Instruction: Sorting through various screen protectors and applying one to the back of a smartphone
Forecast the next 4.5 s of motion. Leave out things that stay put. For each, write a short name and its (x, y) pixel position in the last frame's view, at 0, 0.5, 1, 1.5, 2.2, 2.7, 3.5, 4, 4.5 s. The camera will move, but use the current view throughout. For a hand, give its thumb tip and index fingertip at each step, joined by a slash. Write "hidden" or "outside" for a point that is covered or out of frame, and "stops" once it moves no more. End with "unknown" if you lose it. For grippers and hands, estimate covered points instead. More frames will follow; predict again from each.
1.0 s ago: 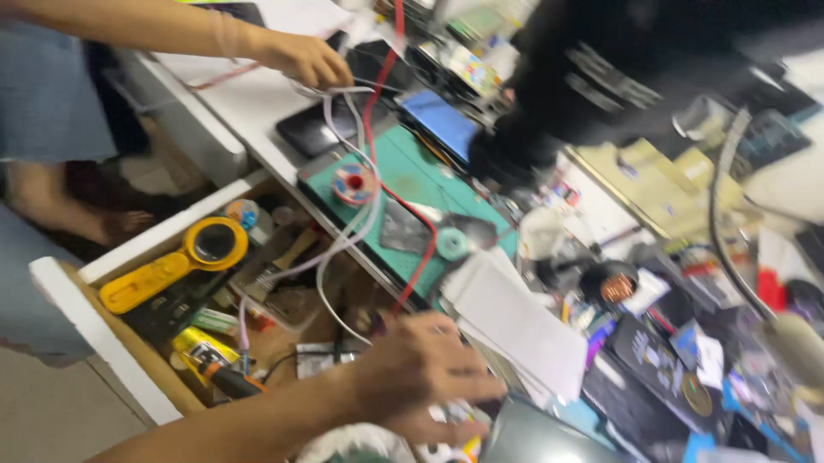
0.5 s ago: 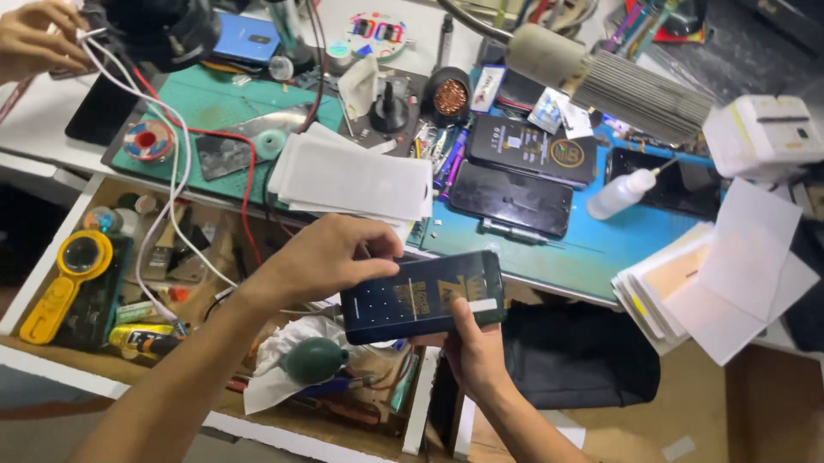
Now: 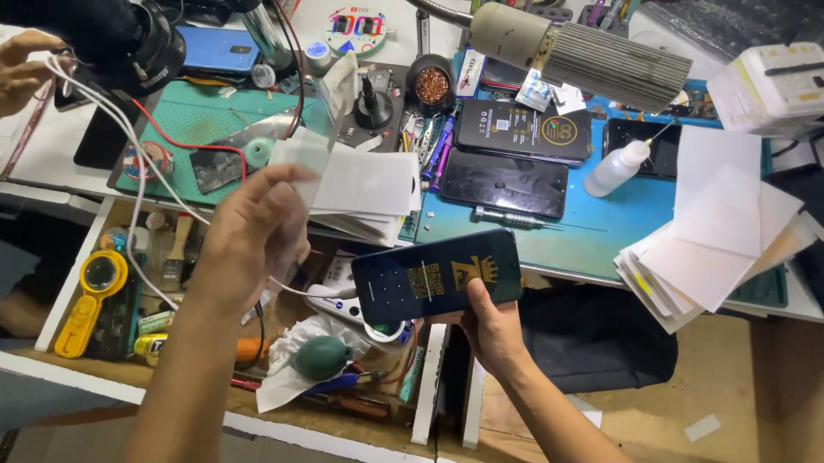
dark smartphone with gold crown logo on screen: (436, 277) (421, 286) (428, 293) (431, 296) (428, 297) (422, 293) (424, 292) (423, 295) (418, 304)
clear screen protector with white tab: (301, 186) (377, 252) (382, 264) (384, 266) (384, 263) (367, 258) (383, 271) (392, 289) (394, 312)
left hand: (287, 191)/(310, 178) (378, 237)/(356, 274) (374, 240)/(357, 282) (374, 242)/(361, 285) (377, 239)/(363, 282) (376, 238)/(355, 279) (385, 246)/(368, 287) (374, 259)/(364, 285) (364, 283)/(346, 297)
right hand: (472, 279)/(468, 261) (491, 282)/(449, 270) (553, 287)/(454, 267) (560, 288)/(463, 278) (559, 290)/(459, 282) (530, 294)/(448, 281) (427, 333)/(424, 321) (426, 354)/(422, 342) (430, 355)/(421, 334)

